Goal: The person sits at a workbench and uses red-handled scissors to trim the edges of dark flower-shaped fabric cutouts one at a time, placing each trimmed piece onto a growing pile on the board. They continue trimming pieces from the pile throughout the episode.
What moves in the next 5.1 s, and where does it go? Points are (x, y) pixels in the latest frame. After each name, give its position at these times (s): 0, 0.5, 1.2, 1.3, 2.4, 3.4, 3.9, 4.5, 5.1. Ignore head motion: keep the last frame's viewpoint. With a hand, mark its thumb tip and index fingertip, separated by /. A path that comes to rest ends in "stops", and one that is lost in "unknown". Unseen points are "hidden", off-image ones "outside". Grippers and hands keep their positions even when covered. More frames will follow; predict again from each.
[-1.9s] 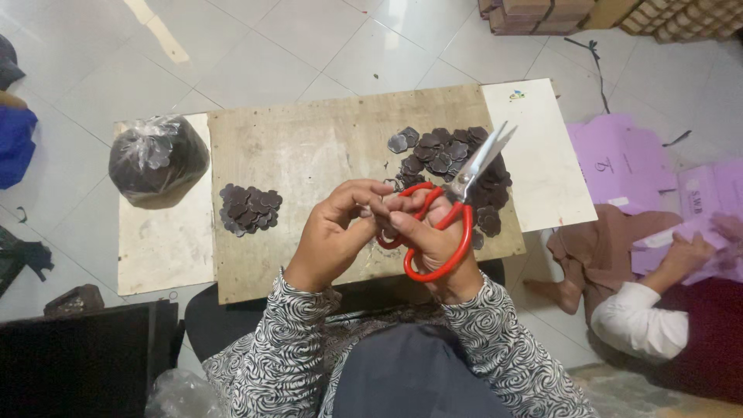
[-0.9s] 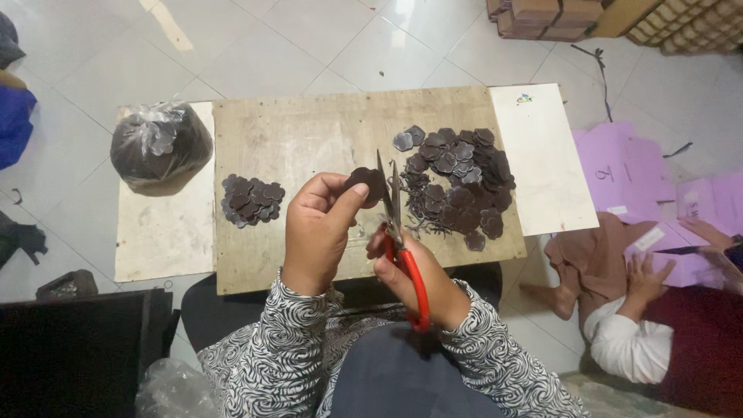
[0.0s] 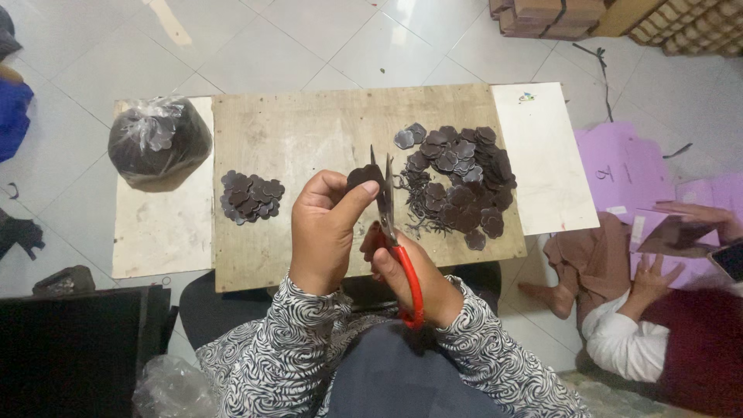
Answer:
left hand: (369, 186)/(358, 190) (373, 186)/(362, 191) (371, 185)/(362, 193) (370, 185)/(361, 195) (361, 179)/(356, 181) (372, 187)/(367, 189) (368, 184)/(363, 185) (363, 182)/(355, 172) (366, 188)/(353, 173)
right hand: (381, 254)/(365, 254) (384, 246)/(368, 251) (387, 243)/(362, 250) (387, 243)/(369, 257) (387, 241)/(380, 259) (395, 245)/(378, 254) (393, 242)/(382, 255) (390, 244)/(385, 258) (395, 249)/(383, 255)

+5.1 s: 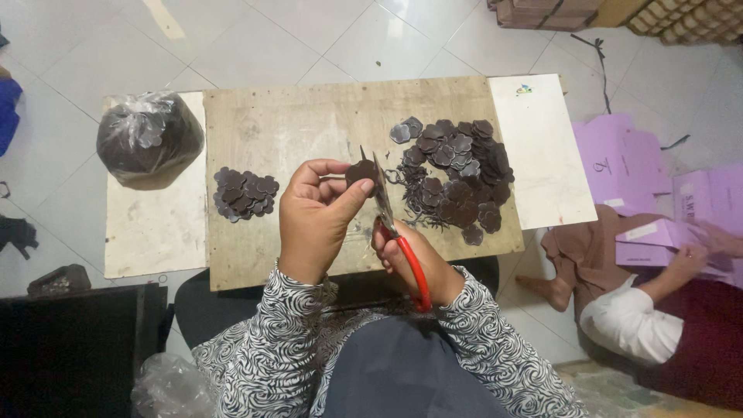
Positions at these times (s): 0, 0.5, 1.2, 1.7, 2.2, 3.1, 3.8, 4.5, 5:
dark flower-shaped fabric cutout: (363, 178) (362, 177) (366, 181) (365, 179) (368, 186) (367, 189) (366, 189) (373, 192) (374, 189)
left hand: (362, 184)/(348, 169) (362, 183)/(345, 169) (367, 188)/(352, 174) (365, 186)/(350, 172) (369, 191)/(363, 190) (369, 191)/(366, 189) (369, 192)/(368, 189) (375, 194)/(374, 192) (375, 192)/(378, 188)
right hand: (391, 245)/(380, 251) (391, 241)/(382, 252) (391, 246)/(376, 248) (390, 241)/(380, 250) (394, 248)/(375, 252) (392, 249)/(373, 252) (395, 250)/(369, 243) (405, 250)/(372, 255) (409, 248)/(374, 257)

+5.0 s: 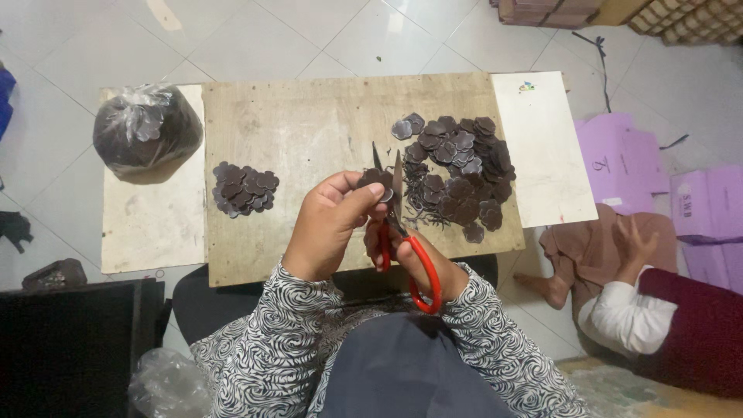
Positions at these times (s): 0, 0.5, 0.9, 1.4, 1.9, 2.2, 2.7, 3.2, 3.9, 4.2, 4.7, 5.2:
dark flower-shaped fabric cutout: (375, 186) (373, 189) (382, 193) (379, 191) (375, 191) (374, 194) (374, 191) (371, 188) (364, 187) (358, 186) (354, 184) (359, 180)
left hand: (376, 188)/(380, 185) (378, 189)/(380, 185) (382, 192)/(382, 193) (380, 191)/(379, 190) (379, 191)/(378, 190) (377, 192)/(377, 191) (377, 190)/(378, 188) (369, 183)/(371, 182) (362, 181)/(366, 184) (358, 180)/(362, 181) (357, 178)/(361, 181) (365, 181)/(370, 177)
right hand: (411, 246)/(374, 254) (404, 243)/(370, 246) (405, 243)/(369, 245) (401, 235)/(381, 248) (397, 231)/(383, 246) (400, 244)/(374, 247) (398, 231)/(379, 243) (396, 230)/(384, 247) (392, 231)/(383, 250) (389, 233)/(385, 252) (385, 234)/(379, 250) (388, 229)/(381, 247)

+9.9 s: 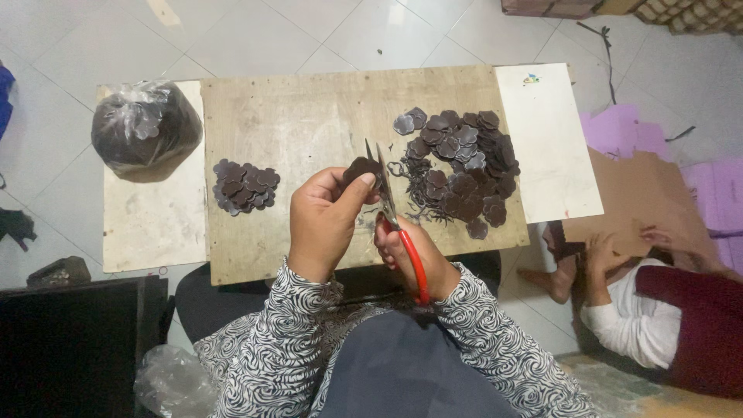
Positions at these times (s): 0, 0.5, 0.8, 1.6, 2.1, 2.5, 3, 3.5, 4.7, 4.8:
dark flower-shaped fabric cutout: (362, 175) (361, 173) (360, 171) (368, 174) (367, 173) (370, 176) (369, 175) (374, 182) (371, 188) (371, 189)
left hand: (368, 179)/(370, 181) (365, 180)/(365, 175) (366, 179)/(363, 172) (369, 183)/(363, 170) (368, 181)/(364, 169) (372, 184)/(369, 175) (371, 182)/(371, 177) (377, 192)/(377, 186) stops
right hand: (391, 234)/(383, 247) (391, 235)/(386, 247) (390, 234)/(385, 248) (390, 236)/(382, 246) (392, 231)/(384, 246) (390, 237)/(379, 244) (394, 235)/(382, 243) (407, 237)/(377, 250) (401, 244)/(378, 253) (402, 243)/(377, 251)

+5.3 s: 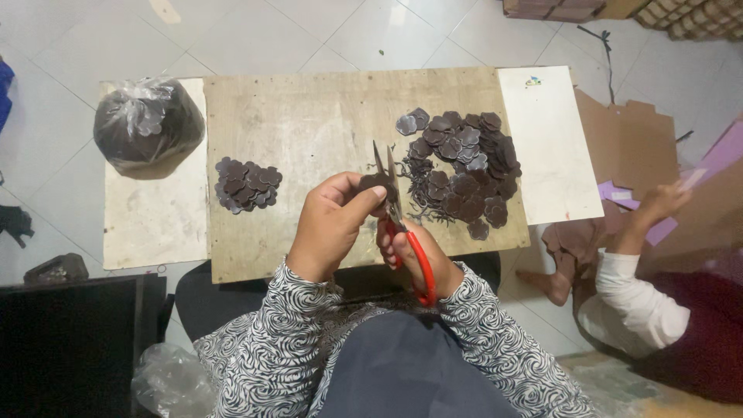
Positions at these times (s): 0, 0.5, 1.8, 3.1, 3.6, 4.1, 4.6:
dark flower-shaped fabric cutout: (375, 189) (382, 185) (364, 182) (356, 197) (361, 185) stops
left hand: (377, 190)/(381, 194) (384, 186)/(385, 192) (365, 186)/(369, 186) (359, 199)/(359, 204) (366, 190)/(367, 194) stops
right hand: (400, 234)/(384, 243) (397, 227)/(385, 241) (392, 236)/(375, 242) (388, 251)/(380, 257) (395, 246)/(375, 254) stops

